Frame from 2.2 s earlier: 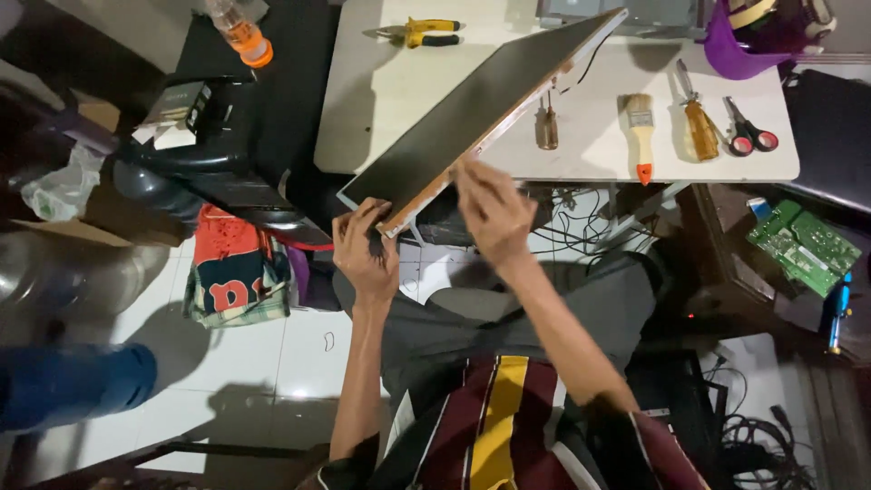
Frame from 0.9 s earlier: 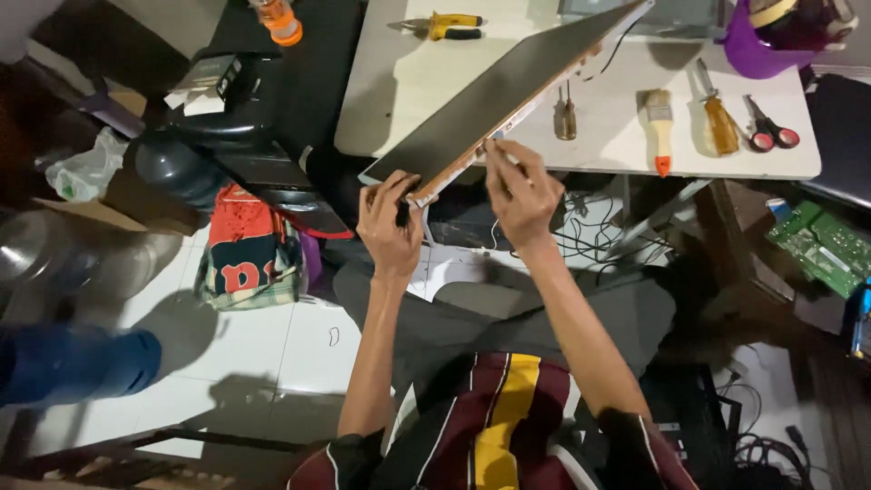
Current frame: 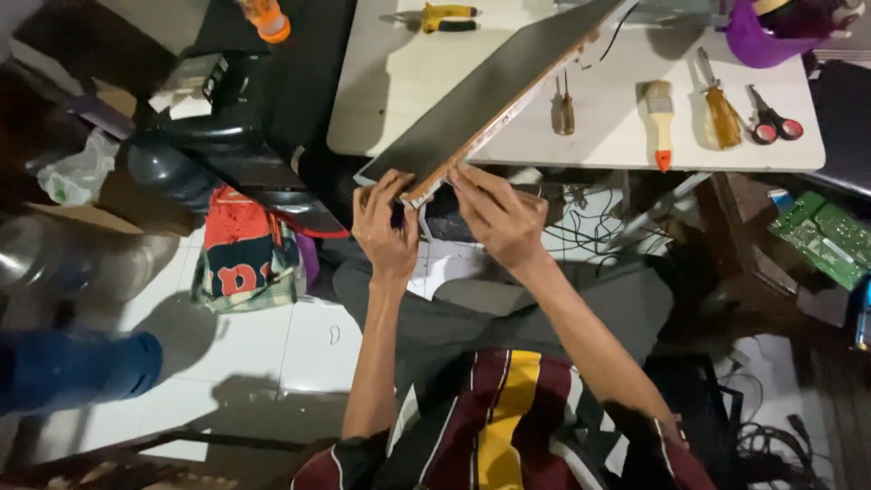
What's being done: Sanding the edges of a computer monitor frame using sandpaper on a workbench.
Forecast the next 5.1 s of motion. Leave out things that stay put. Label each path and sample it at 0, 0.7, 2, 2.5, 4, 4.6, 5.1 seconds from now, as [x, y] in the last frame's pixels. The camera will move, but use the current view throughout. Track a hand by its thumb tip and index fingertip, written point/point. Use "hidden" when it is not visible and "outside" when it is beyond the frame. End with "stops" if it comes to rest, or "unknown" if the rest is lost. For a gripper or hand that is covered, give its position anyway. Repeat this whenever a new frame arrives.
flat monitor panel with rusty metal frame: [495, 94] [498, 91] [501, 81] [501, 69] [499, 68] [507, 67] [506, 80]
left hand: [413, 199]/[411, 179] [413, 195]/[418, 178] [415, 187]/[413, 169] [412, 179]/[413, 161] stops
right hand: [473, 182]/[467, 178] [472, 166]/[471, 160] [480, 157]/[478, 153] [478, 145]/[474, 142] [463, 181]/[460, 173] [480, 150]/[480, 142] [562, 91]/[554, 81]

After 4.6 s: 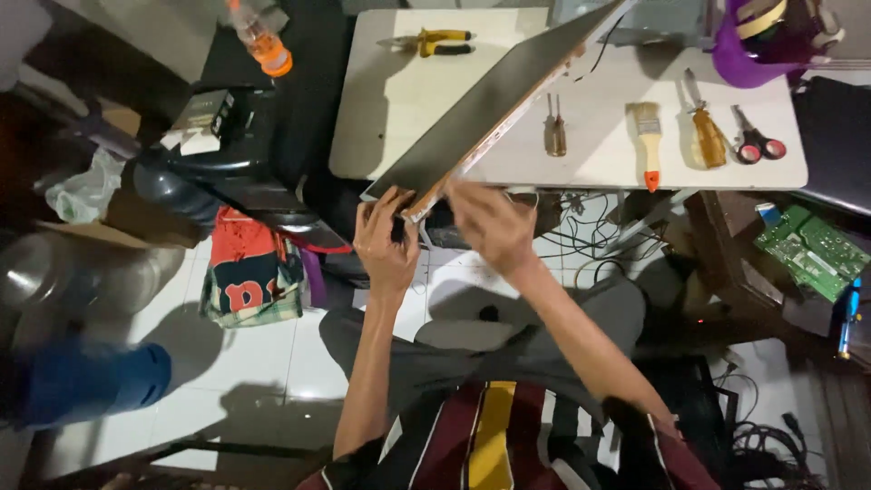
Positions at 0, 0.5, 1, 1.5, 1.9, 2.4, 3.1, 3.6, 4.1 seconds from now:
right hand: [475, 177]/[475, 171] [551, 126]/[543, 117] [496, 148]/[494, 144] [480, 176]/[477, 168] [464, 186]/[458, 177] [462, 186]/[461, 174] [453, 189]/[448, 181] [461, 186]/[458, 181] [433, 217]/[430, 213]

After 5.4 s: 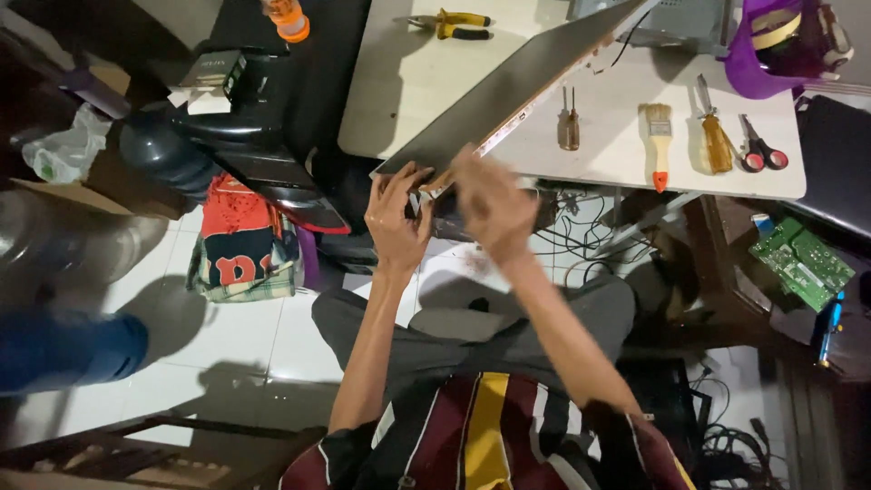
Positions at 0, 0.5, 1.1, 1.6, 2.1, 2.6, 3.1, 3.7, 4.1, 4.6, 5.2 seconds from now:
small blue-grey piece of sandpaper: hidden hidden [512, 157] [497, 154] [497, 172] [499, 178] [494, 172] [476, 182] [505, 144] [503, 141] [460, 187]
right hand: [462, 179]/[458, 169] [472, 178]/[468, 171] [524, 164]/[517, 156] [503, 154]/[514, 146] [505, 164]/[513, 169] [512, 175]/[512, 172] [504, 162]/[507, 168] [493, 163]/[504, 173] [518, 144]/[534, 157] [509, 143]/[528, 164] [472, 176]/[497, 200]

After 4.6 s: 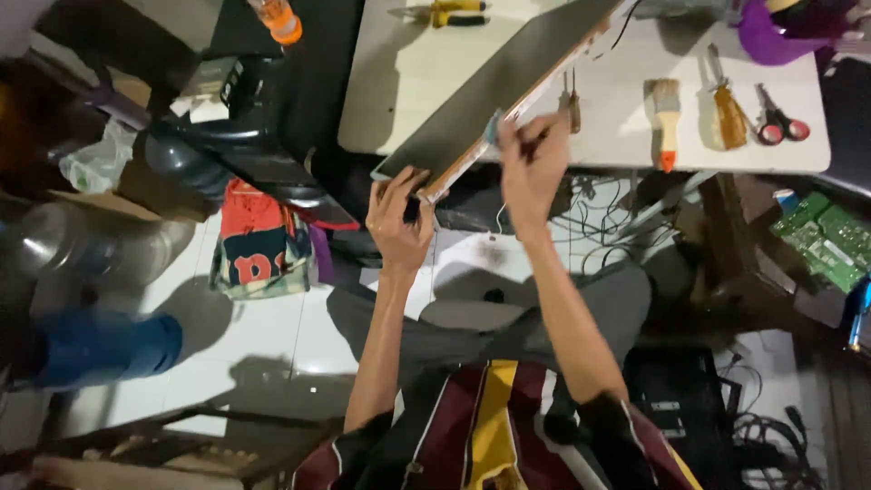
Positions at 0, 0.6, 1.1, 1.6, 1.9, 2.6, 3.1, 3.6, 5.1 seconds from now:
small blue-grey piece of sandpaper: [494, 128] [451, 177] [455, 175] [452, 167] [459, 162] [453, 168] [456, 172] [451, 173] [459, 164]
right hand: [500, 130]/[521, 149] [463, 166]/[490, 188] [461, 169]/[487, 192] [455, 166]/[483, 185] [461, 162]/[487, 180] [457, 163]/[489, 182] [457, 168]/[490, 183] [454, 165]/[489, 181] [457, 161]/[492, 178]

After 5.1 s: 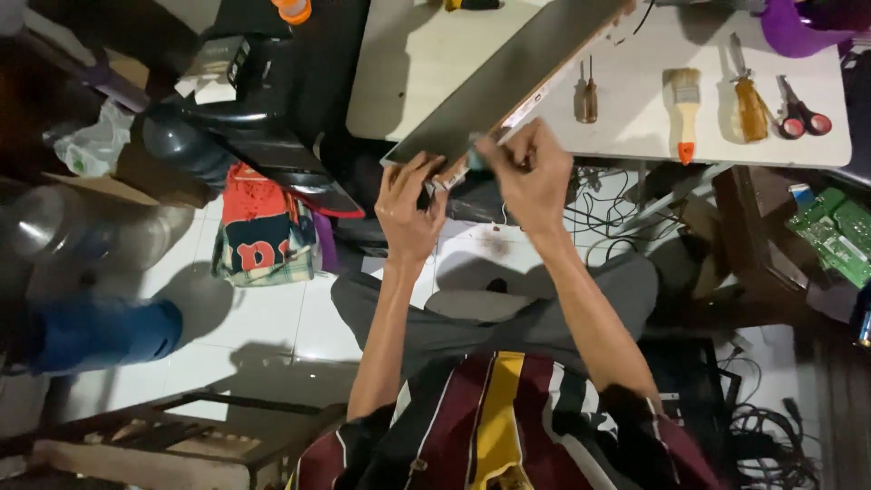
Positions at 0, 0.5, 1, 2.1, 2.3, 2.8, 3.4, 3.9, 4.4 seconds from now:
small blue-grey piece of sandpaper: [476, 151] [500, 130] [508, 119] [486, 123] [501, 119] [507, 107] [445, 163] [441, 185] [447, 172]
right hand: [475, 148]/[510, 167] [496, 131]/[526, 148] [506, 110]/[540, 131] [486, 123]/[523, 148] [495, 126]/[523, 141] [503, 117]/[535, 133] [462, 143]/[498, 164] [459, 160]/[492, 181] [465, 141]/[508, 164]

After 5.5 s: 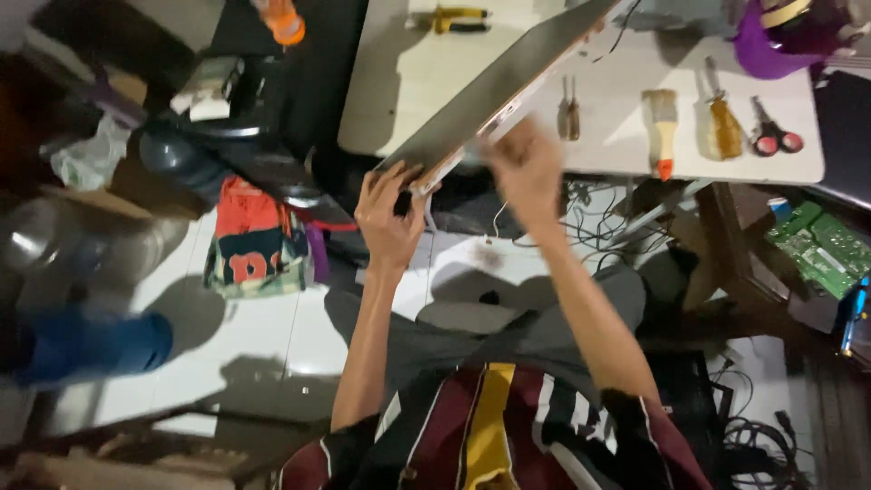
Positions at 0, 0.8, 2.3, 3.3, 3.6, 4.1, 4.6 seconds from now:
flat monitor panel with rusty metal frame: [497, 88] [492, 89] [506, 81] [508, 84] [508, 86] [503, 92] [512, 109]
small blue-grey piece of sandpaper: [479, 147] [492, 120] [574, 51] [578, 52] [544, 76] [560, 67] [556, 141]
left hand: [417, 180]/[420, 172] [417, 186]/[419, 171] [417, 186]/[417, 171] [417, 185]/[420, 173] [419, 188]/[421, 174] [423, 187]/[425, 173] [438, 217]/[446, 201]
right hand: [470, 145]/[502, 160] [481, 126]/[514, 151] [566, 77]/[588, 92] [567, 59]/[596, 87] [554, 66]/[578, 94] [570, 56]/[593, 87] [565, 129]/[571, 105]

